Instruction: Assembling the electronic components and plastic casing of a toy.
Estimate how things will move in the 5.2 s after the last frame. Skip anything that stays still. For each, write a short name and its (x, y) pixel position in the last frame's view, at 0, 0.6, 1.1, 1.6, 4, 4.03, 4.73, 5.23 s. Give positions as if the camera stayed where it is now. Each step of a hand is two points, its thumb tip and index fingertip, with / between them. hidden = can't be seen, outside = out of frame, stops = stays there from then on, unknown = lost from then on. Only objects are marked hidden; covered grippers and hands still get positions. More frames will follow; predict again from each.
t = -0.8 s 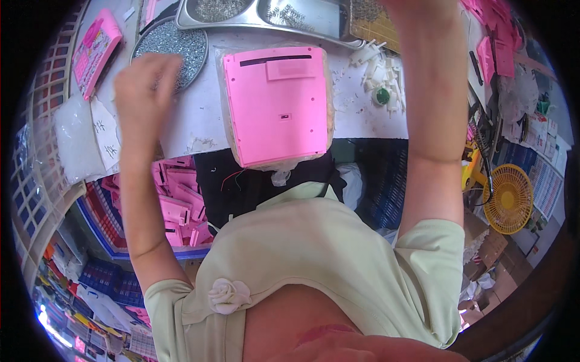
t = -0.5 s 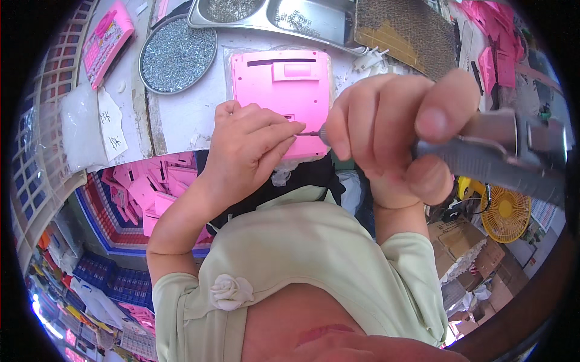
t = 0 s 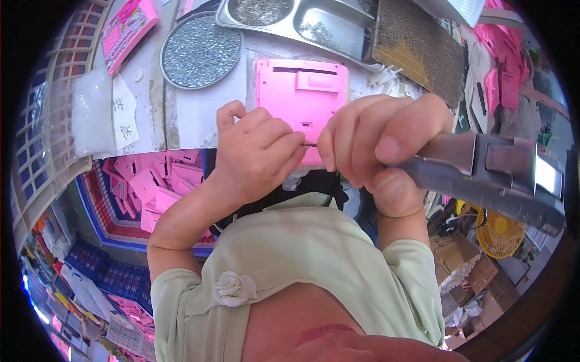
grey electric screwdriver: (467, 172) (457, 176) (429, 217) (417, 218) (366, 12) (367, 13) (364, 57) (366, 82)
left hand: (300, 149)/(297, 143) (197, 47)/(188, 47) (302, 142)/(289, 142) (304, 145)/(297, 141) (210, 61)/(205, 58) (211, 60)/(205, 58) (214, 59)/(203, 63) (263, 116)/(253, 109)
right hand: (374, 200)/(385, 143) (399, 180)/(414, 145) (360, 203)/(375, 188) (340, 190)/(355, 178) (272, 29)/(277, 12) (268, 30)/(274, 15) (249, 75)/(268, 63) (289, 149)/(279, 76)

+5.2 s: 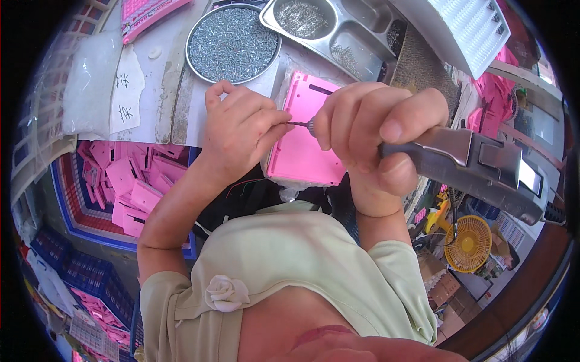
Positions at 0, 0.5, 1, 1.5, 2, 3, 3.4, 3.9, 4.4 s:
grey electric screwdriver: (458, 163) (447, 197) (440, 203) (437, 213) (405, 183) (423, 209) (380, 200) (400, 221) (369, 242)
left hand: (287, 128)/(283, 120) (290, 148)/(285, 141) (286, 155)/(283, 149) (274, 152)/(265, 150) (250, 148)/(236, 151) (271, 160)/(269, 158) (247, 149)/(233, 155) (272, 163)/(272, 157) (269, 168)/(286, 148)
right hand: (388, 186)/(393, 127) (378, 210)/(387, 160) (348, 210)/(356, 161) (353, 212)/(360, 164) (322, 180)/(326, 148) (338, 208)/(347, 168) (277, 171)/(291, 162) (310, 224)/(319, 188) (281, 224)/(297, 210)

